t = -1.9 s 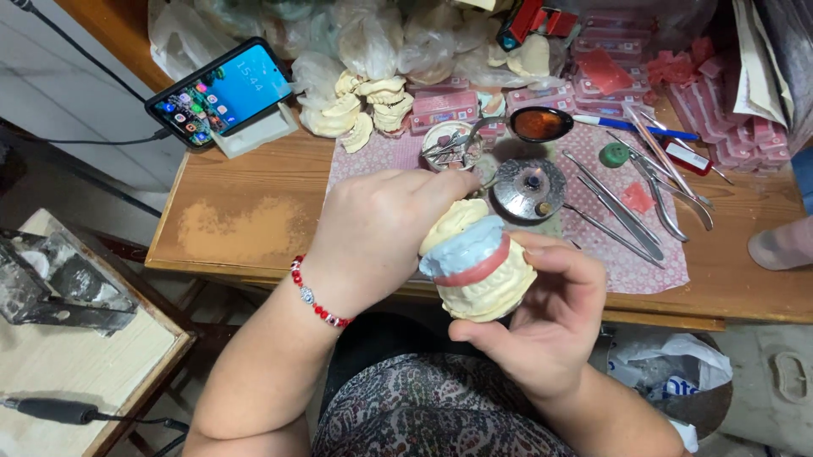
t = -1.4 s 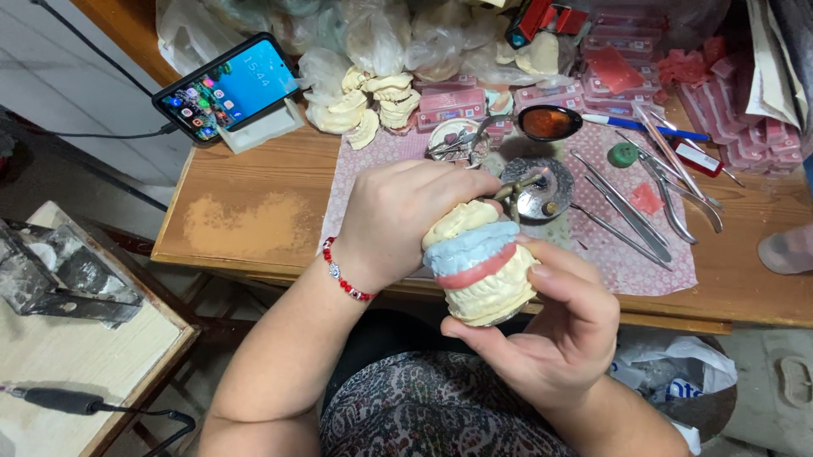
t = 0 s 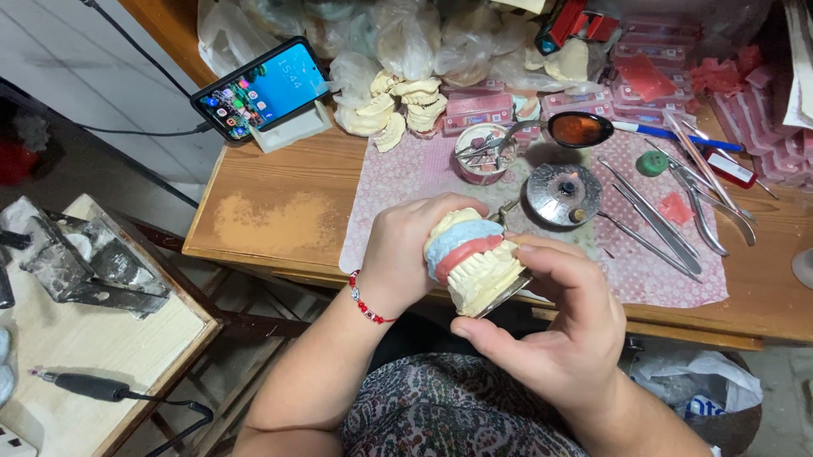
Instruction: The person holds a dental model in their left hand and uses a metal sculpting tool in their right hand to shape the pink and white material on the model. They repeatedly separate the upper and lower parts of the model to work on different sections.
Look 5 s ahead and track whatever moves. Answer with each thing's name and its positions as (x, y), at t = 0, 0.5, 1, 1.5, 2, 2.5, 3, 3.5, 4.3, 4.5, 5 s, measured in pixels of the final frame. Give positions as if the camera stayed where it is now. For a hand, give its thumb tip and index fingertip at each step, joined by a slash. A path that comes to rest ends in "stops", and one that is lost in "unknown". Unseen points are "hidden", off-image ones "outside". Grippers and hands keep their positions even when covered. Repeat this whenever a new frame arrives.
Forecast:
dental model on a hinged brass articulator: (474, 261) (471, 262) (467, 267) (466, 270) (468, 268) (469, 268) (469, 268) (467, 260) (495, 296) (472, 316) (406, 198)
left hand: (481, 253)/(482, 217) (474, 246)/(475, 215) (462, 240)/(474, 218) (456, 236)/(469, 224) (461, 236)/(473, 218) (460, 231)/(472, 221) (459, 232)/(473, 218) (424, 268)/(470, 232) (415, 308)/(444, 274) (426, 312)/(500, 313) (437, 216)/(449, 209)
right hand: (459, 332)/(526, 257) (455, 326)/(521, 258) (445, 336)/(523, 268) (452, 326)/(487, 304) (457, 325)/(488, 299) (458, 325)/(492, 297) (459, 327)/(490, 295) (464, 334)/(542, 284) (602, 278)/(574, 185) (558, 252)/(498, 182) (660, 261)/(662, 244)

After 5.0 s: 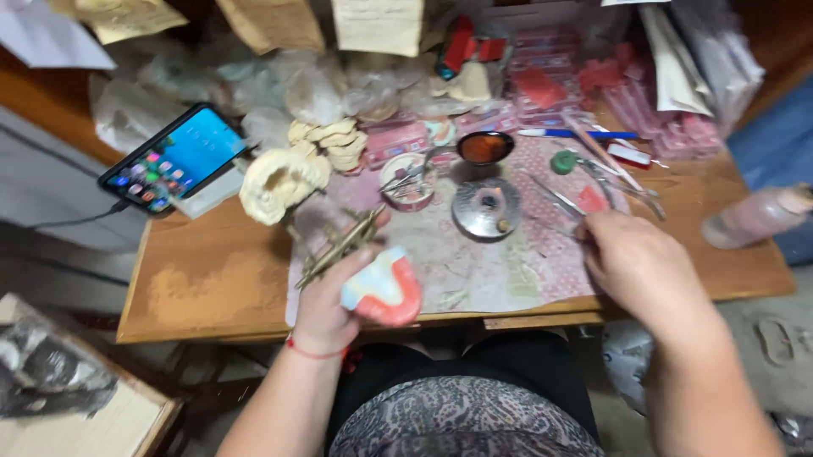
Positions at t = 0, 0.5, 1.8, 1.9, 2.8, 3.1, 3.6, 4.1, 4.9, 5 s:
dental model on a hinged brass articulator: (337, 244) (330, 211) (339, 200) stops
metal sculpting tool: (582, 237) (591, 218) (566, 152) (568, 152) (511, 234) (505, 243) (506, 246) (508, 253) stops
left hand: (371, 255)/(383, 244) (368, 202)/(385, 173) (369, 193)/(365, 164) (369, 193)/(365, 163) (368, 187)/(378, 189) (366, 185)/(377, 193) (366, 187)/(367, 156) (366, 187)/(375, 172) (365, 188)/(367, 160) (365, 188)/(369, 162)
right hand: (591, 252)/(589, 236) (578, 253)/(573, 225) (574, 139)/(557, 146) (583, 140)/(564, 147) (535, 229)/(514, 234) (522, 242)/(502, 244) (521, 245)/(503, 245) (522, 252)/(505, 253) stops

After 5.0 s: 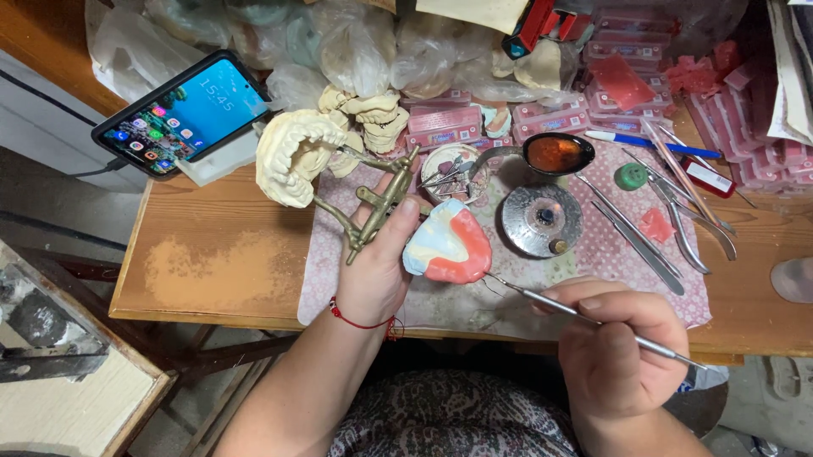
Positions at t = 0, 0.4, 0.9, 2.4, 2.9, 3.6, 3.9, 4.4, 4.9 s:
metal sculpting tool: (597, 321) (666, 194) (664, 263) (596, 320) (597, 324) (588, 336) (580, 339) (574, 337) (576, 333)
right hand: (617, 329)/(588, 314) (691, 181)/(652, 179) (677, 255)/(640, 245) (611, 327)/(580, 307) (609, 332)/(583, 310) (601, 344)/(570, 324) (589, 346)/(562, 328) (585, 346)/(558, 326) (586, 341)/(557, 321)

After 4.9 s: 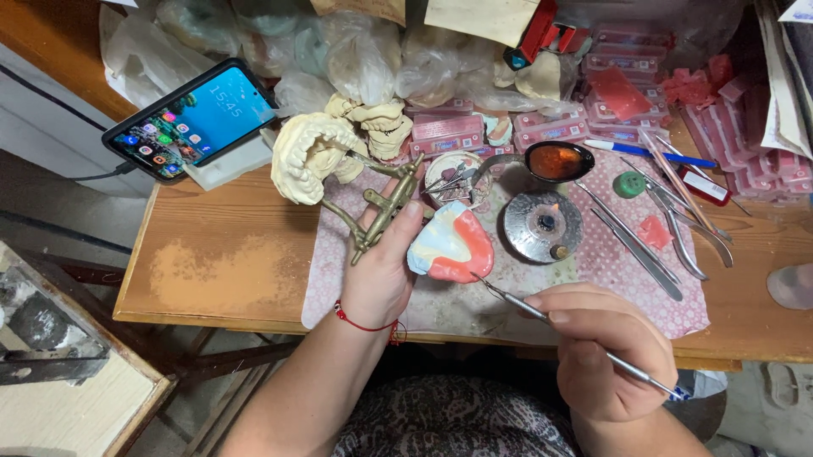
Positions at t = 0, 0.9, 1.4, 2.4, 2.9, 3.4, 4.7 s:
metal sculpting tool: (578, 335) (631, 242) (591, 312) (581, 321) (580, 341) stops
right hand: (588, 342)/(560, 323) (643, 226)/(619, 232) (611, 327)/(573, 301) (600, 337)/(559, 309) (590, 361)/(549, 325) (588, 351)/(549, 329) (583, 355)/(545, 326)

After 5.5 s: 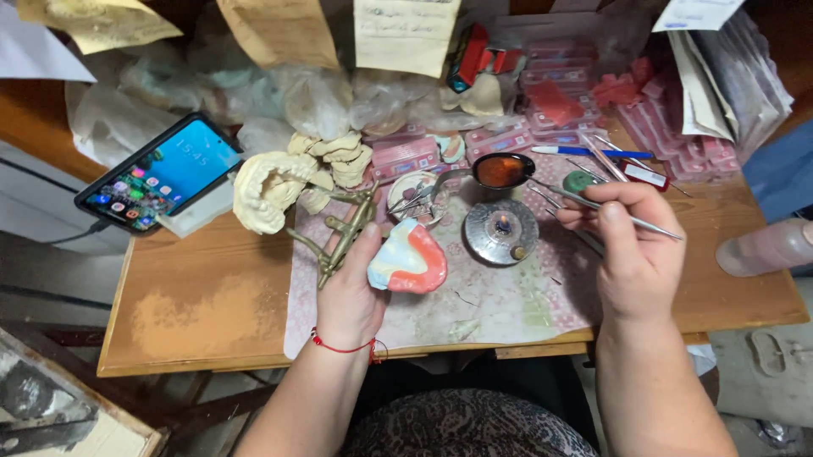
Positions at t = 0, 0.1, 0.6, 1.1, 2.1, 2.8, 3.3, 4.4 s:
dental model on a hinged brass articulator: (340, 228) (342, 229) (352, 272) (360, 446) (309, 394) (357, 405) (382, 417) (301, 327)
metal sculpting tool: (603, 208) (604, 211) (582, 262) (587, 270) stops
left hand: (372, 227)/(383, 195) (374, 228)/(384, 216) (375, 270)/(377, 250) (378, 400)/(418, 406) (331, 320)/(308, 309) (377, 314)/(389, 298) (388, 305)/(405, 290) (310, 256)/(318, 244)
right hand: (606, 203)/(593, 197) (605, 206)/(594, 196) (587, 265)/(583, 256) (477, 385)/(460, 263) (431, 444)/(414, 341) (409, 419)/(430, 315) (422, 429)/(436, 305) (334, 336)/(325, 256)

